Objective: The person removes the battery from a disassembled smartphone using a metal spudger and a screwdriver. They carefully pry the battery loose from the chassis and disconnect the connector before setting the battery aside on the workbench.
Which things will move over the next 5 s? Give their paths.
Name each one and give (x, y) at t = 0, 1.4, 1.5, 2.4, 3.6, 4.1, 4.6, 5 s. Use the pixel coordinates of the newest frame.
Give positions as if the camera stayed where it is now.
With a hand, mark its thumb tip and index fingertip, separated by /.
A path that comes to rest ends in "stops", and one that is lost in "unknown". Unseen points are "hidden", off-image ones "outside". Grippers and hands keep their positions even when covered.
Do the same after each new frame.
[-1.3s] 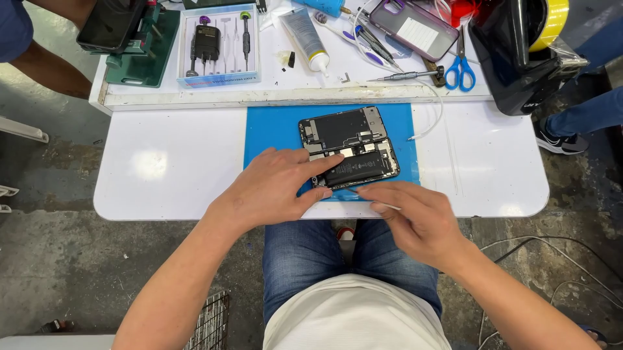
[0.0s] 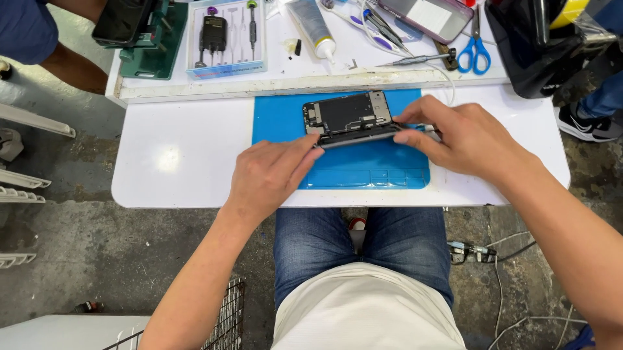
opened smartphone with attached screen: (350, 122) (358, 132) (359, 133) (362, 132) (351, 132) (354, 130) (354, 138) (348, 140)
flat metal spudger: (424, 127) hidden hidden hidden (411, 129) (419, 136) (359, 36) (356, 41)
left hand: (318, 152)/(317, 136) (319, 123)/(331, 92) (321, 122)/(332, 93) (333, 129)/(339, 98) (330, 165)/(323, 139) (325, 155)/(320, 133) (312, 156)/(319, 138) (325, 176)/(311, 149)
right hand: (401, 141)/(405, 119) (406, 165)/(418, 149) (407, 166)/(417, 148) (430, 161)/(433, 152) (423, 133)/(439, 117) (429, 148)/(438, 159) (381, 37)/(379, 42) (357, 174)/(345, 151)

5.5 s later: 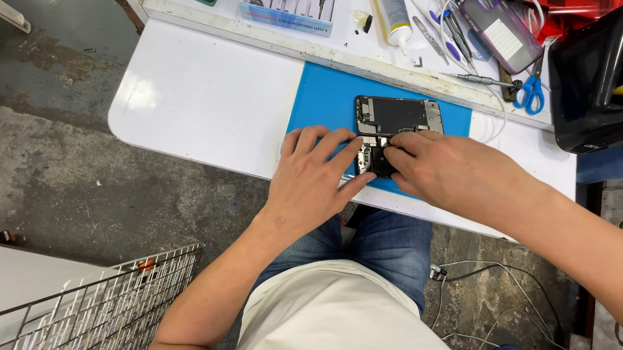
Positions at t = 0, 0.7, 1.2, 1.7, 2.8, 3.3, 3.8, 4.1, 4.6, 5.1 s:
flat metal spudger: (430, 39) (430, 39) (430, 39) (430, 39) (430, 39) (430, 39) (430, 39) (430, 39) (436, 35) (492, 154)
left hand: (373, 176)/(359, 142) (372, 175)/(357, 144) (372, 176)/(359, 146) (371, 176)/(356, 146) (369, 168)/(364, 142) (371, 171)/(364, 145) (376, 172)/(363, 140) (376, 170)/(363, 137) (378, 168)/(365, 135) (383, 164)/(374, 131)
right hand: (395, 178)/(397, 163) (394, 168)/(401, 166) (396, 167)/(388, 154) (398, 183)/(394, 156) (393, 169)/(405, 160) (388, 171)/(404, 163) (471, 101)/(460, 82) (458, 38)/(457, 41) (441, 43)/(447, 49) (498, 153)/(507, 152)

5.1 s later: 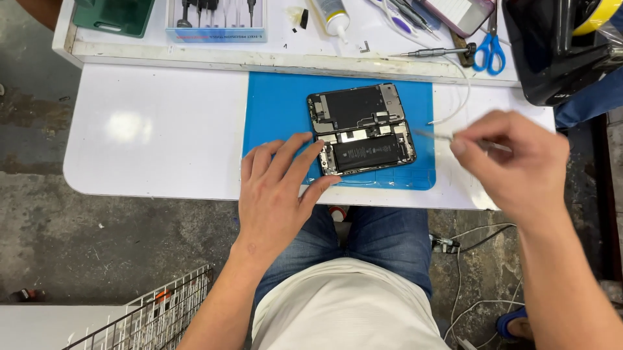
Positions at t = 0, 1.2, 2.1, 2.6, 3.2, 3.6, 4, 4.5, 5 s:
flat metal spudger: (450, 139) (419, 186) (413, 193) (434, 108) (429, 112) (440, 68) (394, 40) (383, 39) (383, 39)
left hand: (337, 176)/(322, 145) (355, 159)/(369, 152) (354, 167)/(359, 165) (353, 154)/(342, 175) (353, 160)/(353, 159) (317, 170)/(324, 152) (313, 174)/(315, 154) (330, 198)/(320, 154) (330, 183)/(329, 152)
right hand: (454, 138)/(463, 136) (427, 196)/(419, 186) (426, 211)/(413, 208) (456, 128)/(437, 114) (444, 135)/(433, 118) (452, 80)/(449, 74) (402, 51)/(398, 41) (366, 183)/(353, 155) (365, 176)/(370, 162)

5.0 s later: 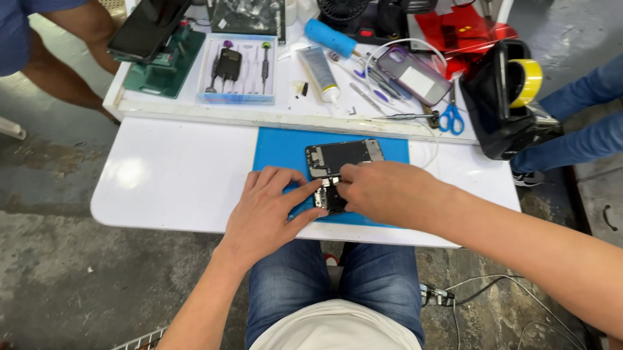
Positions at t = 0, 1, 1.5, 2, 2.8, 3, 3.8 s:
left hand: (321, 211)/(321, 186) (318, 211)/(315, 186) (317, 219)/(313, 188) (318, 222)/(314, 189) (321, 228)/(319, 195) (323, 216)/(317, 187) (320, 220)/(317, 191)
right hand: (350, 208)/(354, 197) (348, 198)/(342, 192) (339, 212)/(337, 199) (340, 212)/(338, 199) (349, 216)/(351, 210) (340, 211)/(344, 204) (376, 111)/(384, 114)

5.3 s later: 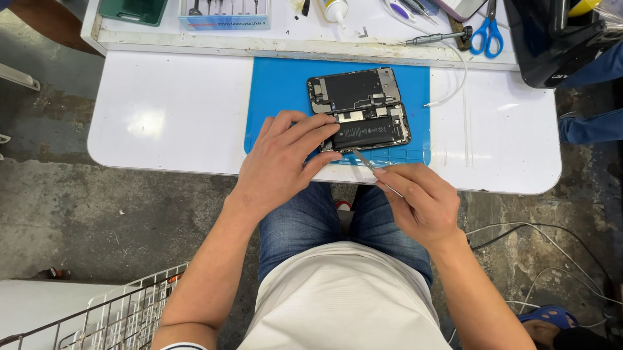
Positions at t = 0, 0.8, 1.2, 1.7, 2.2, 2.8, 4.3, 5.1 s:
left hand: (337, 155)/(340, 128) (341, 147)/(342, 130) (345, 147)/(342, 132) (353, 144)/(353, 124) (338, 146)/(346, 126) (340, 148)/(346, 126) (340, 149)/(346, 128) (347, 146)/(351, 125)
right hand: (380, 174)/(375, 170) (370, 178)/(359, 173) (370, 181)/(357, 178) (372, 177)/(360, 172) (368, 181)/(357, 175) (370, 186)/(364, 175) (365, 185)/(357, 178) (371, 182)/(362, 172)

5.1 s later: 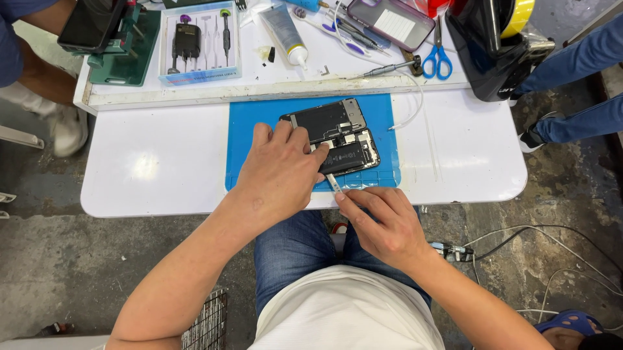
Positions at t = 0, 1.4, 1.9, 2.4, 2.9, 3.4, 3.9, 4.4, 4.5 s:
flat metal spudger: (338, 192) (363, 183) (360, 184) (359, 187) (360, 187) (372, 181) (363, 184) stops
left hand: (318, 174)/(321, 154) (318, 173)/(329, 159) (338, 169)/(333, 149) (327, 162)/(334, 152) (328, 165)/(346, 159) (332, 166)/(346, 160) (333, 162)/(351, 157) stops
right hand: (344, 205)/(333, 197) (374, 191)/(361, 188) (367, 196)/(354, 189) (359, 208)/(353, 193) (362, 204)/(355, 193) (380, 192)/(367, 187) (364, 203)/(358, 192) stops

